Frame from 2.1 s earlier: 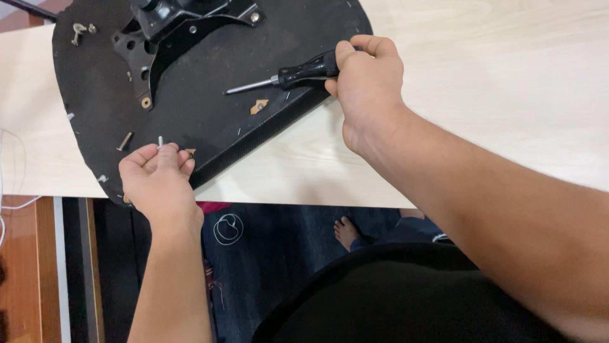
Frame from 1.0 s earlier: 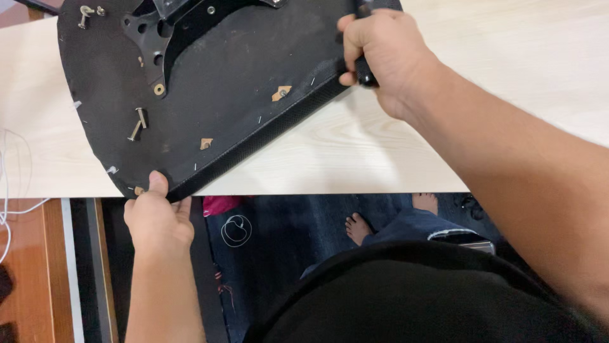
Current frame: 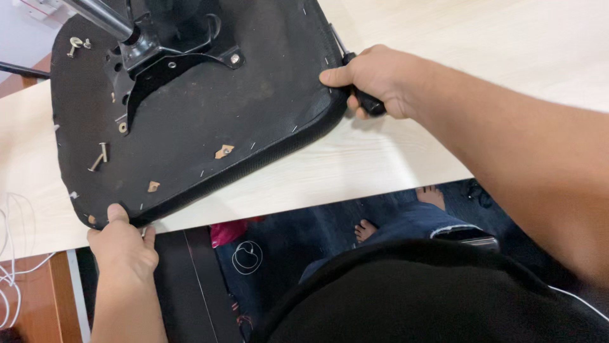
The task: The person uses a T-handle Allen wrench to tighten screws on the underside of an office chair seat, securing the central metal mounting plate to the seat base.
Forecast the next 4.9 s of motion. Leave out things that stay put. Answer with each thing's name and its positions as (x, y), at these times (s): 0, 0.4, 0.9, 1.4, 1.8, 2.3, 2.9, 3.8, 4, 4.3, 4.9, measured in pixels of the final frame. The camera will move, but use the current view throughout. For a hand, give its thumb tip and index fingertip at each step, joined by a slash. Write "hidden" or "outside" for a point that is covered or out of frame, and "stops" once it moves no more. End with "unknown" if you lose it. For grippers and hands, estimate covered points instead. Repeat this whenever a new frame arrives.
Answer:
black office chair seat with metal mount and column: (192, 91) (193, 98) (184, 99) (198, 108) (180, 143) stops
black-handled screwdriver: (355, 84) (349, 132) (344, 84) (327, 155) (258, 122) hidden hidden hidden hidden hidden hidden
left hand: (115, 211)/(98, 228) (147, 197)/(132, 208) (189, 186)/(165, 196) (151, 213)/(114, 197) (205, 171)/(186, 143) (208, 181)/(192, 150) (203, 160)/(192, 156) (199, 153)/(182, 149) (198, 166)/(196, 175) (198, 172)/(198, 181) (194, 167)/(183, 163)
right hand: (323, 75)/(333, 90) (314, 143)/(336, 134) (300, 81)/(316, 94) (294, 165)/(319, 156) (281, 195)/(277, 117) (224, 189)/(216, 165) (144, 167)/(81, 101) (84, 173)/(93, 126) (73, 167)/(71, 119) (106, 167)/(38, 149) (113, 173)/(60, 142)

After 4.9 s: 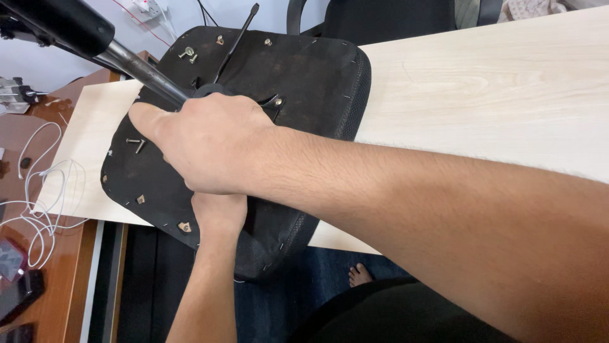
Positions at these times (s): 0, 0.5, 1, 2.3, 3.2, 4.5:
left hand: (238, 167)/(229, 163) (240, 178)/(238, 175) (239, 177)/(236, 175) (237, 186)/(232, 174) (239, 185)/(236, 176) (201, 166)/(178, 148)
right hand: (188, 155)/(160, 125) (169, 150)/(183, 116) (188, 146)/(163, 133) (183, 147)/(142, 126) (180, 147)/(133, 142) (170, 155)/(115, 123)

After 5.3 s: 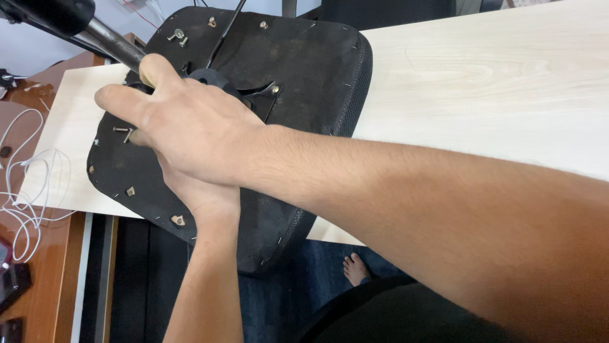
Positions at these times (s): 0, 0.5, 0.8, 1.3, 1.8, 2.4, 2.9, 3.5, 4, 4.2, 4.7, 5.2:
black-handled screwdriver: hidden hidden (136, 120) (128, 115) (126, 129) (144, 129) (141, 123) (138, 116) (145, 116) (145, 128) (149, 129) (135, 119)
left hand: (199, 120)/(191, 107) (178, 124)/(177, 115) (172, 126)/(176, 121) (201, 135)/(178, 125) (194, 126)/(174, 121) (211, 130)/(188, 130) (206, 121)/(182, 125) (195, 120)/(183, 126) (199, 126)/(184, 130) (201, 125)/(175, 128) (213, 131)/(191, 129) (208, 121)/(182, 116)
right hand: (137, 141)/(103, 98) (150, 131)/(96, 117) (139, 135)/(80, 95) (149, 126)/(81, 92) (130, 149)/(85, 106) (142, 141)/(106, 112) (145, 134)/(109, 107) (148, 127)/(112, 102) (146, 127)/(120, 108) (138, 142)/(122, 114) (134, 147)/(123, 120) (144, 130)/(105, 100)

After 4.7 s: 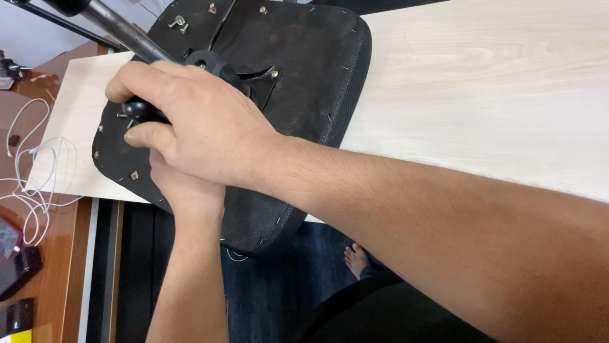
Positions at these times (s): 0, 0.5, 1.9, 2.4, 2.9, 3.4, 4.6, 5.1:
black-handled screwdriver: (145, 111) (130, 101) (153, 115) (148, 122) (148, 118) (149, 120) (161, 109) (163, 111)
left hand: (210, 115)/(189, 115) (205, 105)/(180, 101) (208, 110)/(179, 110) (204, 112)/(183, 110) (201, 114)/(184, 113) (197, 114)/(183, 109) (208, 116)/(190, 124) (213, 120)/(195, 130)
right hand: (130, 129)/(118, 102) (139, 112)/(100, 82) (138, 130)/(118, 112) (141, 133)/(110, 110) (160, 129)/(125, 105) (162, 127)/(121, 104) (167, 121)/(136, 95) (170, 125)/(135, 100)

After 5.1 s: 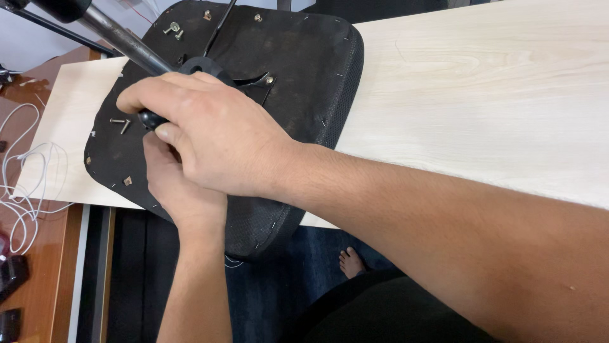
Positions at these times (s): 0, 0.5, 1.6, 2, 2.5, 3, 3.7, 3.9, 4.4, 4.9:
black-handled screwdriver: (153, 119) (147, 137) hidden hidden hidden hidden hidden hidden (191, 139) (186, 142)
left hand: (205, 127)/(186, 137) (210, 133)/(189, 135) (277, 208)/(261, 186) (252, 198)/(234, 176) (225, 179)/(203, 156) (210, 161)/(186, 137) (199, 158)/(171, 130) (188, 156)/(157, 128) (157, 183)/(108, 161) (212, 157)/(205, 140)
right hand: (160, 133)/(124, 109) (154, 152)/(110, 130) (156, 177)/(129, 160) (159, 185)/(135, 168) (177, 187)/(158, 172) (195, 189)/(180, 175) (202, 174)/(192, 159) (204, 171)/(194, 157) (185, 157)/(175, 130) (182, 152)/(168, 134)

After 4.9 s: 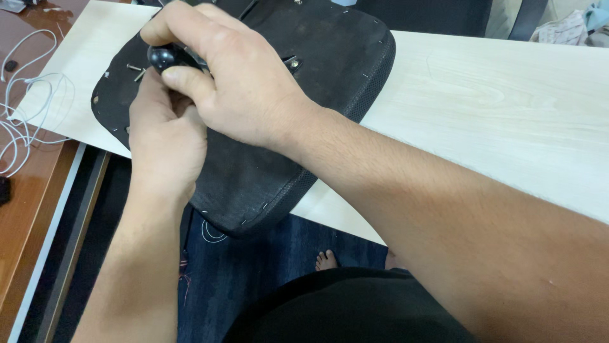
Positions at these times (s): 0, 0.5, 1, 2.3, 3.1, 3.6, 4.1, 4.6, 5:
black-handled screwdriver: (171, 59) (165, 71) (173, 63) (175, 80) (174, 77) (177, 69) stops
left hand: (202, 94)/(199, 74) (216, 90)/(213, 99) (212, 86)/(204, 76) (226, 92)/(206, 91) (220, 93)/(203, 98) (221, 88)/(205, 91) (223, 86)/(198, 83) stops
right hand: (166, 70)/(152, 42) (158, 76)/(139, 52) (182, 76)/(154, 45) (169, 90)/(150, 64) (168, 93)/(153, 61) (166, 81)/(153, 53) (165, 79)/(146, 55) (162, 87)/(153, 64) (156, 79)/(139, 47)

